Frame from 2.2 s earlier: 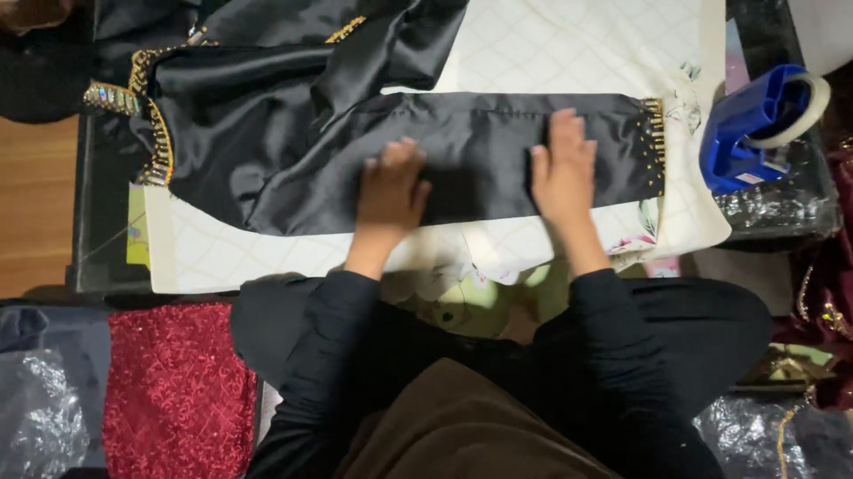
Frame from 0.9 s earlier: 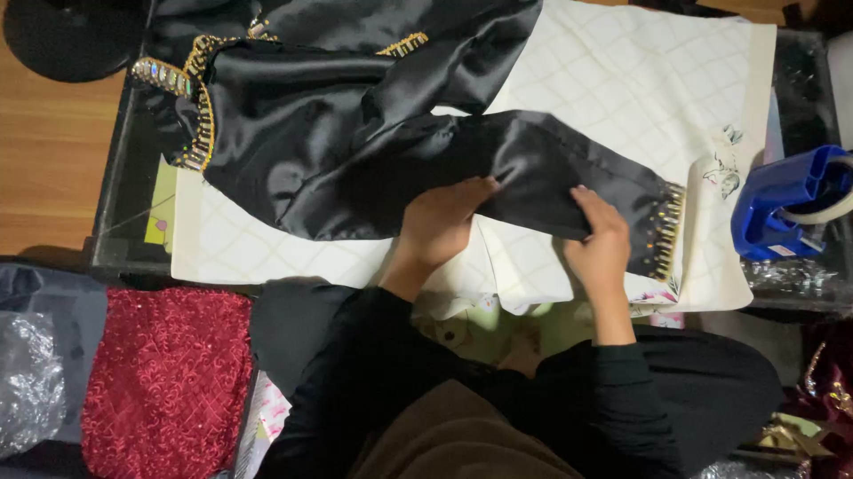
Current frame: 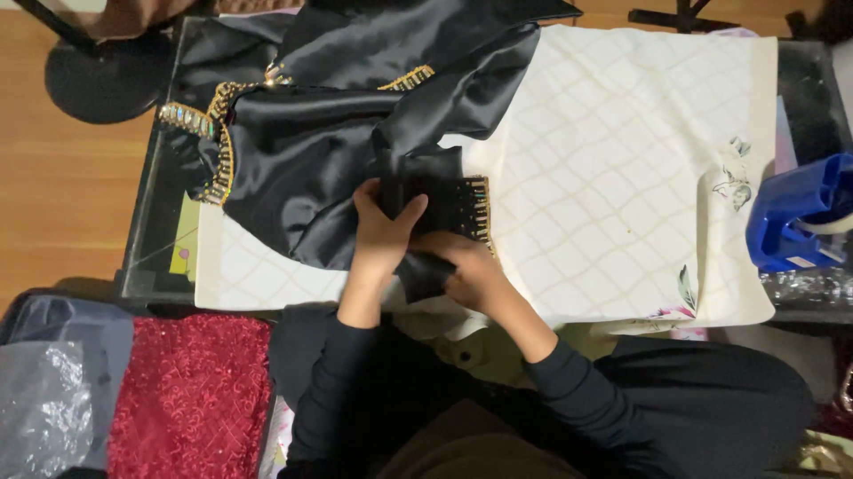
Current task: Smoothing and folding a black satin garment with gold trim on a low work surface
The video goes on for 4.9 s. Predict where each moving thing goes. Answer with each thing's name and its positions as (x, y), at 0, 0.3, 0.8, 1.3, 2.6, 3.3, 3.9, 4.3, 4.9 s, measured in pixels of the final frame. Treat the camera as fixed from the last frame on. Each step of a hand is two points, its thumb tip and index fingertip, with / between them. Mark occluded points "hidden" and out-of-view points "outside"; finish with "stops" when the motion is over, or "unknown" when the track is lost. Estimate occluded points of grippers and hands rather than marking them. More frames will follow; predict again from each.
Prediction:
black satin garment with gold trim: (384, 130) (382, 125) (384, 124) (388, 120) (395, 118) (419, 131) (420, 136) (429, 131) (422, 141)
left hand: (423, 187)/(373, 169) (425, 199)/(393, 164) (446, 164)/(429, 163) (410, 171)/(415, 179) (426, 191)/(433, 193) (438, 225)/(437, 204) (390, 179)/(392, 165) (509, 223)/(516, 197) (507, 259)/(513, 241)
right hand: (455, 272)/(414, 242) (425, 326)/(396, 279) (455, 192)/(456, 169) (428, 139)/(433, 142) (590, 136)/(595, 94) (653, 115)/(650, 105) (609, 224)/(625, 207) (598, 238)/(589, 259) (533, 193)/(534, 164)

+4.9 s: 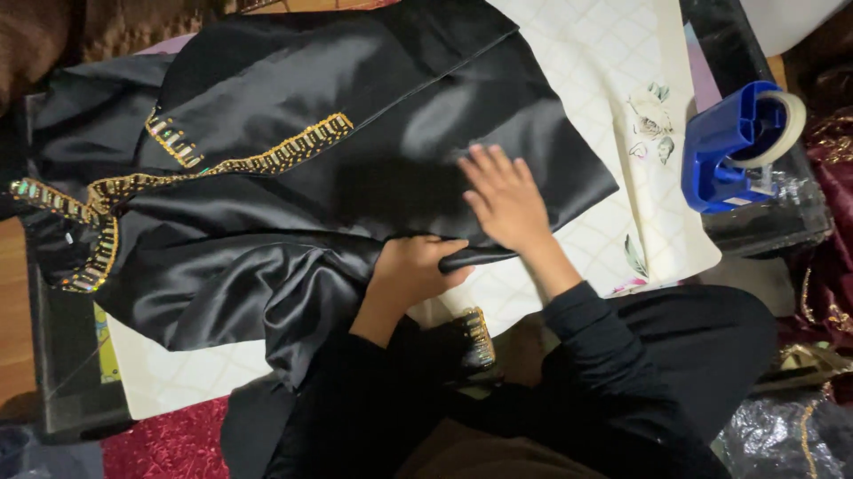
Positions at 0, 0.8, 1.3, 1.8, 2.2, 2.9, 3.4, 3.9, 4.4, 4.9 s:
left hand: (461, 270)/(461, 249) (440, 216)/(424, 178) (441, 220)/(422, 177) (442, 218)/(421, 174) (442, 216)/(423, 173) (441, 216)/(427, 181) (452, 246)/(452, 205) (452, 244)/(444, 200) (448, 252)/(441, 224) (451, 253)/(440, 203)
right hand: (469, 193)/(462, 161) (428, 162)/(417, 126) (473, 103)/(483, 70) (468, 88)/(473, 59) (497, 79)/(510, 44) (538, 146)/(545, 110) (453, 229)/(447, 187) (552, 186)/(561, 149) (350, 212)/(327, 188) (432, 135)/(428, 100)

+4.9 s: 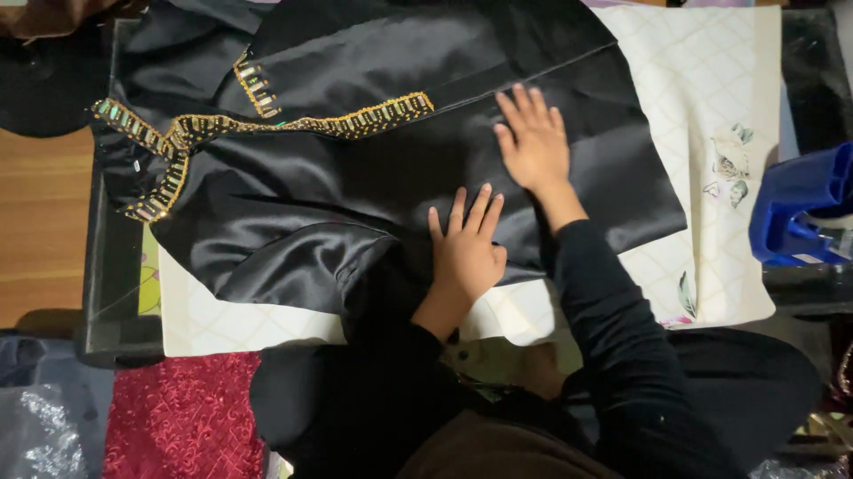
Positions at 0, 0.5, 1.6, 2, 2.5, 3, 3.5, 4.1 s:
left hand: (497, 249)/(498, 198) (473, 204)/(473, 163) (483, 218)/(473, 173) (488, 220)/(479, 177) (494, 260)/(500, 225) (506, 284)/(505, 239) (502, 258)/(488, 246) (211, 195)/(123, 224)
right hand: (499, 130)/(503, 95) (482, 176)/(477, 139) (522, 107)/(528, 73) (581, 111)/(599, 83) (485, 219)/(479, 185) (602, 190)/(613, 161) (590, 208)/(547, 242) (467, 231)/(454, 229)

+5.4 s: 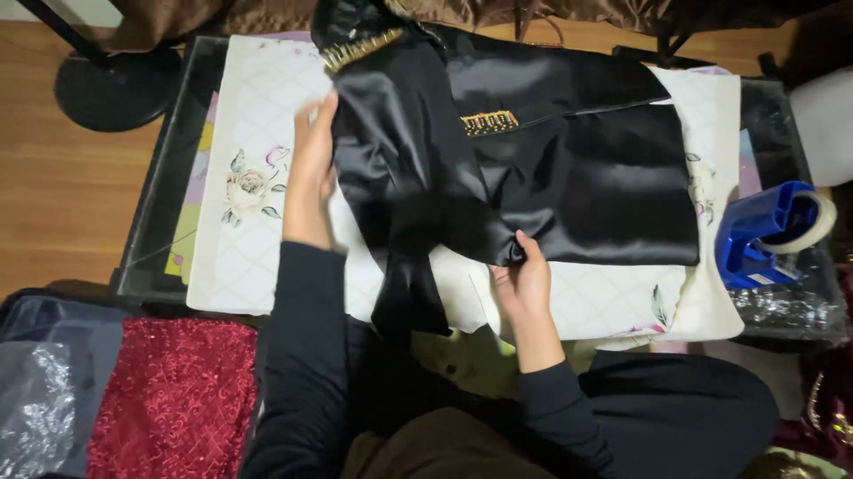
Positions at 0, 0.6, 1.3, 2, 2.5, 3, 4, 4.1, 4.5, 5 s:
black satin garment with gold trim: (486, 153) (467, 164) (457, 159) stops
left hand: (334, 99)/(330, 101) (303, 228)/(253, 188) (397, 186)/(380, 158) (417, 190)/(410, 171) (382, 233)/(374, 203) (342, 213)/(328, 185) (318, 210)/(310, 190) (322, 212)/(306, 192) (326, 211)/(301, 183) (370, 209)/(361, 171)
right hand: (522, 235)/(515, 234) (546, 248)/(549, 242) (473, 184)/(464, 172) (428, 179)/(431, 152) (404, 217)/(397, 186) (420, 190)/(425, 163) (298, 196)/(284, 180) (288, 202)/(274, 186) (362, 167)/(358, 141) (391, 167)/(394, 140)

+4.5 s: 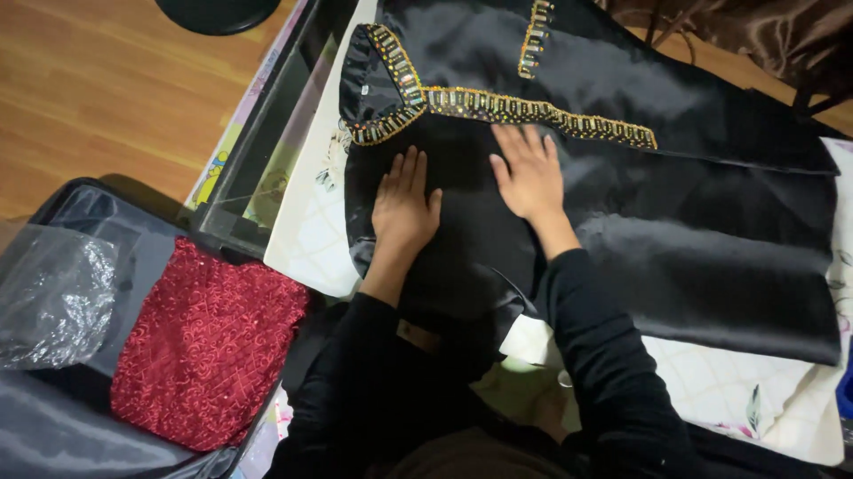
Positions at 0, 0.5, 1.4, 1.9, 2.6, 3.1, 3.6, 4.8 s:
left hand: (439, 193)/(421, 154) (485, 206)/(491, 162) (552, 225)/(563, 178) (604, 264)/(617, 229) (601, 259)/(610, 224) (636, 213)/(649, 181) (650, 208)/(654, 176) (688, 243)/(704, 214)
right hand: (494, 159)/(497, 127) (534, 173)/(548, 144) (711, 256)/(736, 237) (619, 255)/(630, 225) (759, 267)/(788, 253) (667, 204)/(678, 172) (802, 222)/(823, 202) (766, 296)/(804, 263)

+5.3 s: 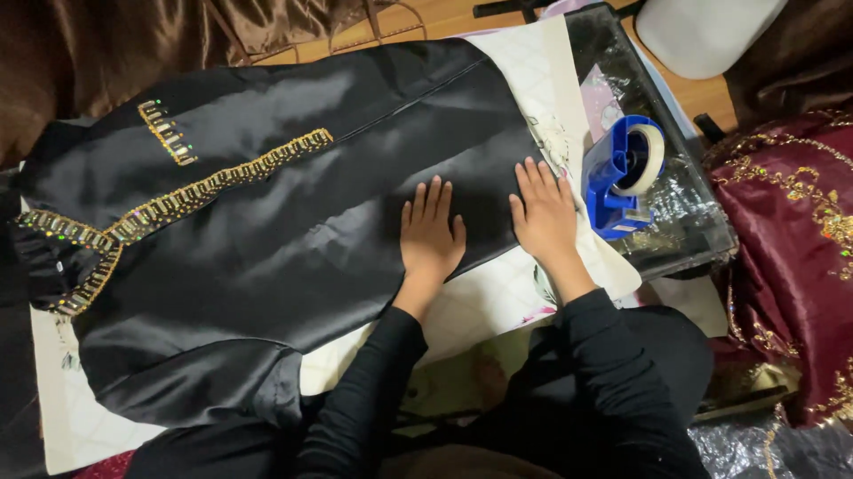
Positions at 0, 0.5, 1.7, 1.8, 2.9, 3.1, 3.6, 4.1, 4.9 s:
left hand: (459, 220)/(447, 185) (467, 226)/(450, 193) (467, 223)/(449, 188) (464, 224)/(445, 193) (349, 254)/(336, 227) (363, 283)/(350, 250) (190, 311)/(159, 294) (232, 257)/(221, 226) (180, 274)/(143, 260)
right hand: (511, 199)/(517, 166) (423, 193)/(415, 165) (443, 156)/(443, 125) (424, 192)/(417, 164) (375, 246)/(364, 217) (347, 281)/(333, 251) (344, 279)/(346, 240) (223, 275)/(204, 242) (323, 191)/(326, 160)

